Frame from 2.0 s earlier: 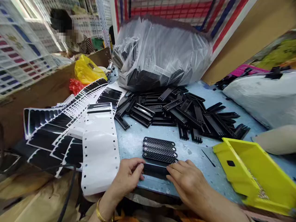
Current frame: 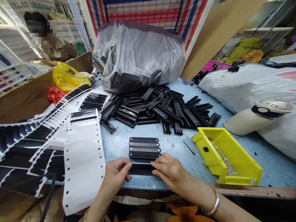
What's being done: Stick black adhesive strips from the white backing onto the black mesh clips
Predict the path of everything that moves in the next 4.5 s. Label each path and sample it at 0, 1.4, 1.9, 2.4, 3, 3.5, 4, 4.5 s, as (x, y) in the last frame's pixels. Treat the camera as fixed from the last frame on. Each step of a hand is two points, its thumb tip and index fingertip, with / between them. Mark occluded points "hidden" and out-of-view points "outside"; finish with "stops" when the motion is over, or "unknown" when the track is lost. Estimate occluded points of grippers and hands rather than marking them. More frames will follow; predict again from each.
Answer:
thin black pick tool: (189, 148) (187, 148) (180, 158) (165, 170) (160, 170) (159, 171) hidden hidden
left hand: (133, 162)/(132, 168) (152, 170)/(155, 173) (148, 176)/(150, 176) (150, 175)/(152, 177) (149, 174)/(150, 179) (149, 176)/(150, 180) stops
right hand: (154, 168)/(150, 169) (192, 148)/(184, 148) (182, 156)/(178, 157) (170, 174)/(163, 176) (168, 171)/(161, 178) (169, 174)/(166, 186) (166, 171)/(162, 177) (166, 170)/(161, 179)

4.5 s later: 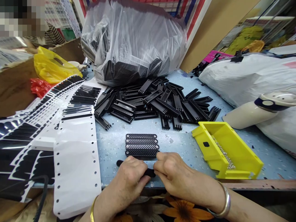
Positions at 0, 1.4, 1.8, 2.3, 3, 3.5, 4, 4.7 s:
thin black pick tool: hidden (161, 173) (158, 173) (160, 170) (161, 166) (185, 144) stops
left hand: (146, 174)/(146, 180) (150, 175)/(150, 179) (149, 175)/(150, 179) (148, 172)/(147, 181) (151, 174)/(152, 177) (149, 172)/(151, 176) (149, 173)/(150, 173) (128, 168)/(133, 176)
right hand: (165, 169)/(160, 179) (164, 172)/(158, 178) (164, 172)/(160, 182) (166, 179)/(158, 183) (161, 166)/(162, 177) (166, 164)/(164, 172) (152, 170)/(155, 176) (150, 171)/(156, 179)

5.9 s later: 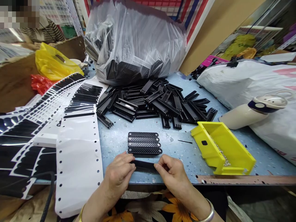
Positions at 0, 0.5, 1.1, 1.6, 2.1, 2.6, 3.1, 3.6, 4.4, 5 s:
left hand: (132, 165)/(136, 170) (132, 165)/(136, 170) (131, 165)/(136, 171) (131, 164)/(137, 172) (131, 164)/(137, 172) (132, 165)/(137, 171) (132, 165)/(136, 170) (136, 165)/(140, 158) (135, 164)/(139, 164) (134, 164)/(138, 163)
right hand: (156, 163)/(161, 171) (156, 162)/(160, 169) (159, 163)/(159, 175) (159, 164)/(160, 178) (157, 164)/(162, 175) (156, 163)/(162, 172) (161, 170)/(158, 165) (156, 172)/(153, 162) (158, 158)/(161, 172) (153, 155)/(161, 171)

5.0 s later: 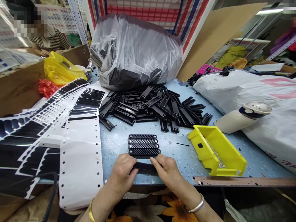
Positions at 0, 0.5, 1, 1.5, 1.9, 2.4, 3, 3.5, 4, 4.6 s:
black mesh clip: (142, 169) (143, 170) (145, 170) (141, 169) (142, 168) (150, 161) stops
black adhesive strip: (143, 166) (144, 167) (145, 167) (141, 166) (141, 166) (150, 159) stops
white backing sheet: (81, 158) (81, 158) (81, 158) (81, 158) (81, 158) (81, 158) (92, 173) (98, 188) (105, 194) (112, 183)
black adhesive strip: (82, 118) (82, 118) (82, 118) (82, 118) (82, 118) (82, 118) (88, 156) (90, 173) (98, 176) (100, 170)
left hand: (134, 165)/(138, 164) (137, 168)/(140, 167) (146, 161)/(139, 168) (136, 160)/(127, 160) (130, 155)/(131, 160) (65, 143)/(54, 139) (81, 198)/(86, 171) (72, 193)/(77, 185) (95, 181)/(95, 189) (83, 179)/(82, 183)
right hand: (152, 156)/(160, 172) (160, 154)/(159, 165) (155, 161)/(160, 173) (155, 162)/(158, 173) (154, 161)/(158, 172) unknown

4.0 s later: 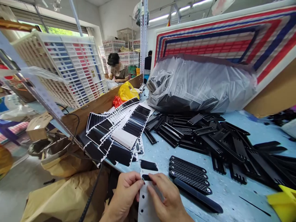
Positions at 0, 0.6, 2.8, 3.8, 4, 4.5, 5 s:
black mesh clip: (197, 196) (197, 196) (197, 196) (197, 196) (199, 200) (185, 199) (185, 199)
black adhesive strip: (198, 194) (198, 194) (198, 194) (198, 194) (200, 197) (186, 197) (186, 197)
white backing sheet: (148, 199) (155, 193) (152, 138) stops
black adhesive strip: (147, 178) (151, 173) (150, 164) (232, 208) (223, 203) (220, 197) (195, 188)
left hand: (146, 180)/(143, 188) (139, 173)/(138, 176) (137, 157)/(144, 162) (187, 203)/(186, 185) (176, 188)/(182, 186) (169, 179)/(168, 176) (172, 182)/(174, 179)
right hand: (153, 184)/(148, 178) (172, 181)/(168, 182) (157, 116)/(157, 119) outside (233, 215)/(229, 217) (223, 200)/(217, 198) (214, 199)/(207, 195)

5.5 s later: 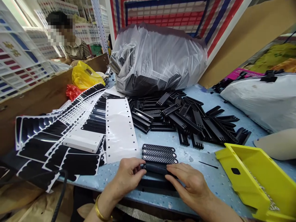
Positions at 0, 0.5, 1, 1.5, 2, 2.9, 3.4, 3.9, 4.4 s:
left hand: (144, 170)/(147, 164) (144, 169)/(147, 165) (144, 170)/(147, 165) (142, 170)/(146, 164) (143, 170)/(147, 165) (145, 164)/(146, 169) (146, 161)/(145, 170) (146, 163)/(145, 171) (147, 163)/(145, 172)

